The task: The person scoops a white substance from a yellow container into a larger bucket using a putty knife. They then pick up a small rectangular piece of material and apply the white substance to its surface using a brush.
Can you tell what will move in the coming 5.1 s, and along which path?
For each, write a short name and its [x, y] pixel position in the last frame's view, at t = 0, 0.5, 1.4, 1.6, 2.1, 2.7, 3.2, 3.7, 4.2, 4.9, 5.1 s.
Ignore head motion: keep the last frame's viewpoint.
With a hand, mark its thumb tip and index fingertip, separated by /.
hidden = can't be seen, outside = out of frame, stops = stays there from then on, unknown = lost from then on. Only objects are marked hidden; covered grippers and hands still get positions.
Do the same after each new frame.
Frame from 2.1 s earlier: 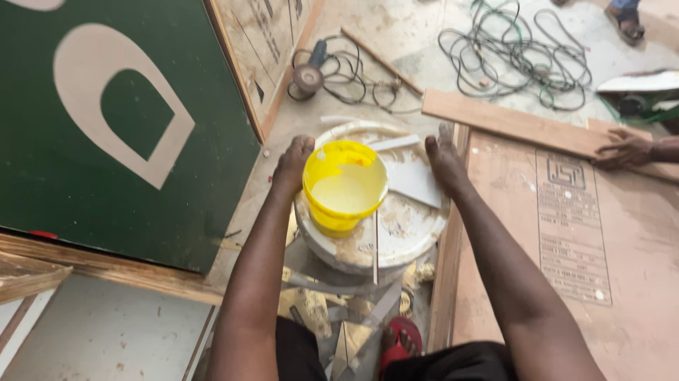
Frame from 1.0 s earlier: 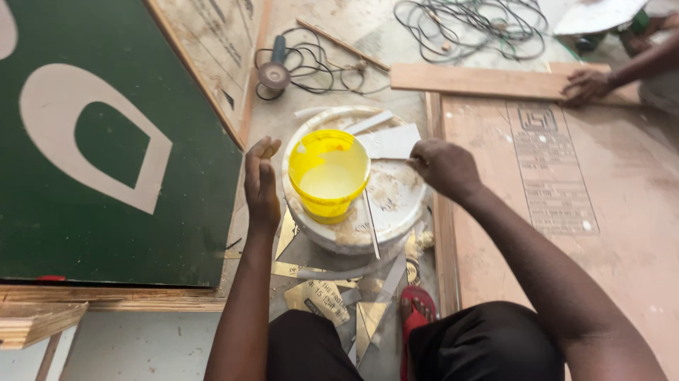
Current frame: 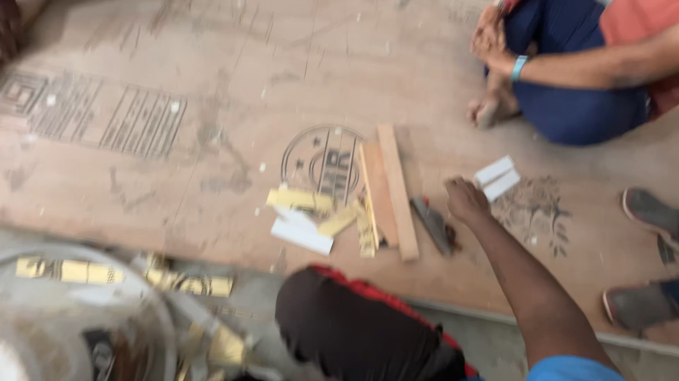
rectangular laminate strip with printed back: [301, 236] [301, 236] [301, 236] [301, 236] [335, 255] [215, 312] outside outside outside outside outside
right hand: [452, 199]/[447, 185] [488, 236]/[469, 197] [310, 190]/[293, 162] [256, 213]/[241, 198] [347, 283]/[337, 257] [225, 345]/[233, 325] outside outside outside outside outside

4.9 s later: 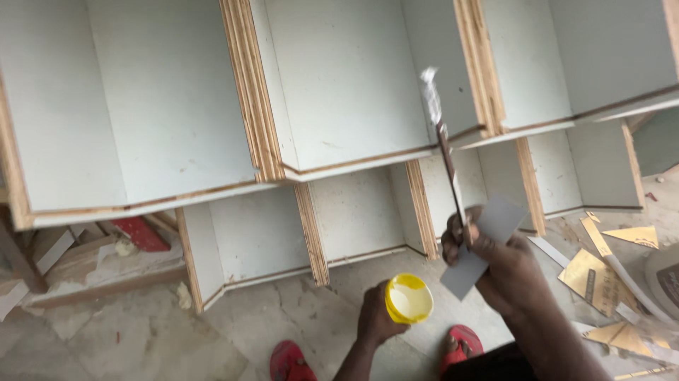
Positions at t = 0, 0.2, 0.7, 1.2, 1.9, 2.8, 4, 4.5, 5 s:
small yellow glue container: [408, 300] [399, 313] [388, 327] stops
thin glue applicator stick: [446, 153] [414, 159] [431, 208] [604, 213] outside hidden hidden outside outside
rectangular laminate strip with printed back: [483, 247] [443, 212] [465, 316] [477, 336] [494, 265] [512, 283] [500, 278] [511, 288] [500, 291]
left hand: [408, 327]/[392, 283] [397, 331]/[387, 295] [381, 278]/[377, 275] [428, 296]/[428, 273] [417, 266]/[422, 239] [455, 274]/[446, 224] [449, 253]/[478, 231] [447, 259]/[468, 240] [442, 259]/[463, 242]
right hand: [473, 238]/[467, 226] [458, 242]/[449, 238] [457, 250]/[456, 238] [500, 227]/[492, 219] [527, 206]/[527, 209] [514, 220]/[531, 226] [550, 227]/[544, 218] [553, 219]/[542, 233] [553, 205]/[538, 229]

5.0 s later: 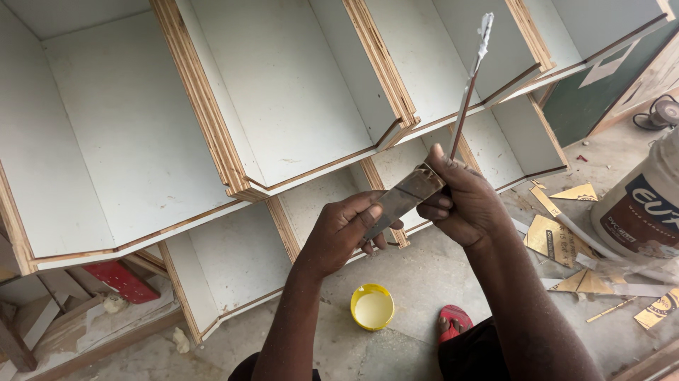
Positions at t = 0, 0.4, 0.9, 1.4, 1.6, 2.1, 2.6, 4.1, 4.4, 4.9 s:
thin glue applicator stick: [470, 87] [476, 78] [553, 82] [557, 87] [554, 92] [560, 90] [488, 97] [473, 124] [476, 125] [470, 123]
rectangular laminate strip with printed back: [403, 197] [397, 195] [418, 174] [413, 174] [410, 174] [410, 173] [374, 170] [372, 187] [377, 190] [379, 188]
left hand: [379, 208]/[394, 197] [372, 200]/[388, 188] [352, 201]/[376, 177] [365, 210]/[368, 181] [348, 192]/[361, 182] [346, 198]/[357, 173] [344, 191]/[326, 172] [365, 197]/[350, 190] [369, 200]/[361, 195] [367, 197]/[362, 192]
right hand: [441, 150]/[438, 170] [439, 155]/[439, 168] [477, 134]/[475, 145] [473, 137]/[471, 149] [472, 139]/[471, 150] [474, 140]/[470, 149] [423, 158]/[425, 158] [394, 185]/[391, 180] stops

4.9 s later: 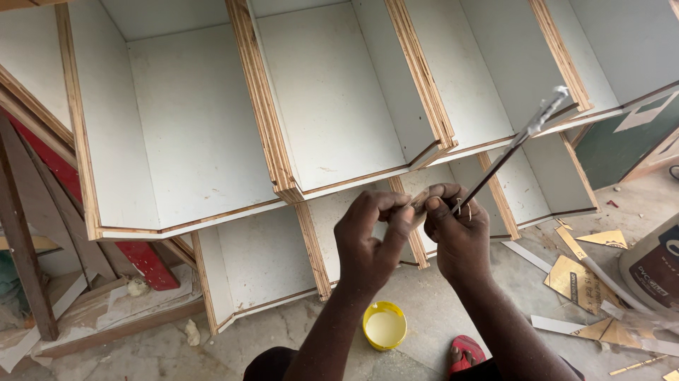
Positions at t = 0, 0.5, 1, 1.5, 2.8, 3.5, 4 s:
thin glue applicator stick: [509, 151] [495, 145] [512, 143] [528, 152] [556, 168] [569, 163] [562, 187]
rectangular laminate strip with printed back: [417, 201] [419, 209] [423, 203] [429, 197] [443, 204] [416, 183] [402, 169]
left hand: [407, 208]/[402, 202] [402, 200]/[404, 203] [403, 203]/[413, 200] [425, 189]/[422, 187] [448, 211]/[441, 204] [412, 200]/[421, 192] [407, 195]/[418, 187]
right hand: [432, 200]/[429, 197] [432, 197]/[432, 196] [439, 195]/[437, 193] [446, 192]/[445, 190] [452, 201]/[448, 195] [457, 202]/[453, 198] [442, 216]/[437, 205]

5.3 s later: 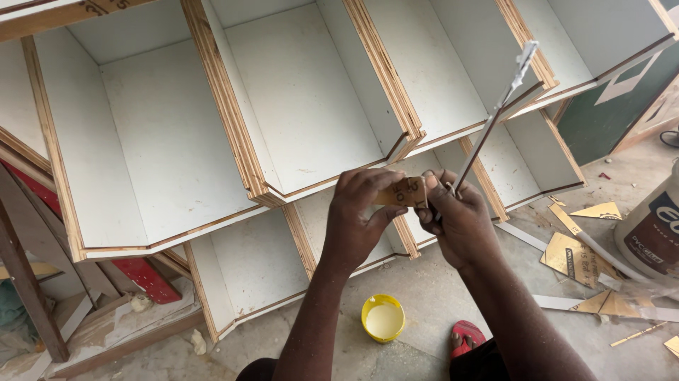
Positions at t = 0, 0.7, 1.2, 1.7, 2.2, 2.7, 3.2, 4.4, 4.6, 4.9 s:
thin glue applicator stick: [493, 119] [524, 122] [582, 124] [563, 93] [514, 122] [517, 117] [513, 105] [540, 118] [494, 149] [445, 194]
rectangular laminate strip with printed back: [401, 192] [292, 170] [293, 168] [345, 168] [376, 178] [385, 186] [399, 197] stops
translucent protective film: hidden [408, 172] [486, 145] [225, 360] stops
left hand: [407, 211]/[399, 173] [277, 187]/[269, 150] [259, 179]/[265, 143] [363, 189]/[334, 151] [381, 187]/[370, 160] [402, 200]/[398, 169] [411, 210]/[408, 178] [409, 202]/[399, 178] stops
right hand: [432, 177]/[423, 183] [463, 161]/[452, 171] [517, 159]/[516, 157] [494, 151]/[495, 155] [441, 181]/[445, 175] [441, 181]/[438, 177] [443, 187]/[440, 192] [444, 192]/[453, 193] [430, 194]/[445, 197] [434, 188]/[455, 192]

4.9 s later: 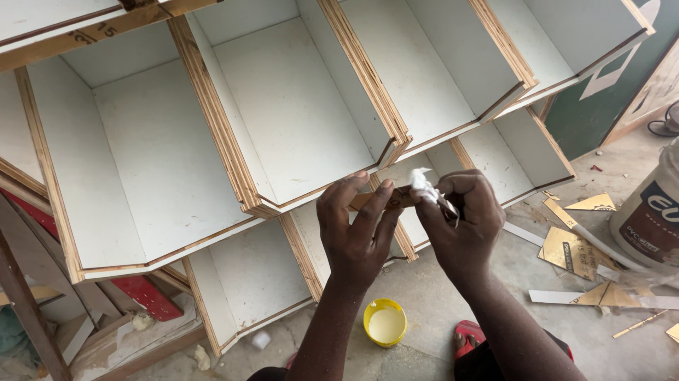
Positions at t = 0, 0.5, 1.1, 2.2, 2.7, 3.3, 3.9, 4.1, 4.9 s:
thin glue applicator stick: [433, 196] [423, 204] [369, 220] [358, 218] [376, 244] [388, 224] [440, 160] [465, 139] [465, 134]
rectangular laminate strip with printed back: [384, 198] [381, 202] [396, 195] [395, 193] [389, 189] [399, 194] [387, 159] [399, 151] [417, 118]
left hand: [402, 205]/[388, 184] [404, 204]/[393, 184] [406, 206]/[394, 182] [399, 202]/[387, 180] [397, 203]/[380, 176] [408, 210]/[393, 182] [408, 163]/[378, 147] [408, 139]/[380, 134] [440, 107]/[396, 106]
right hand: [421, 190]/[442, 194] [419, 190]/[435, 185] [411, 183]/[428, 189] [409, 187]/[425, 188] [411, 191]/[425, 192] [422, 182]/[438, 185] [432, 179]/[443, 178] [433, 176]/[439, 172] [416, 173]/[446, 159]

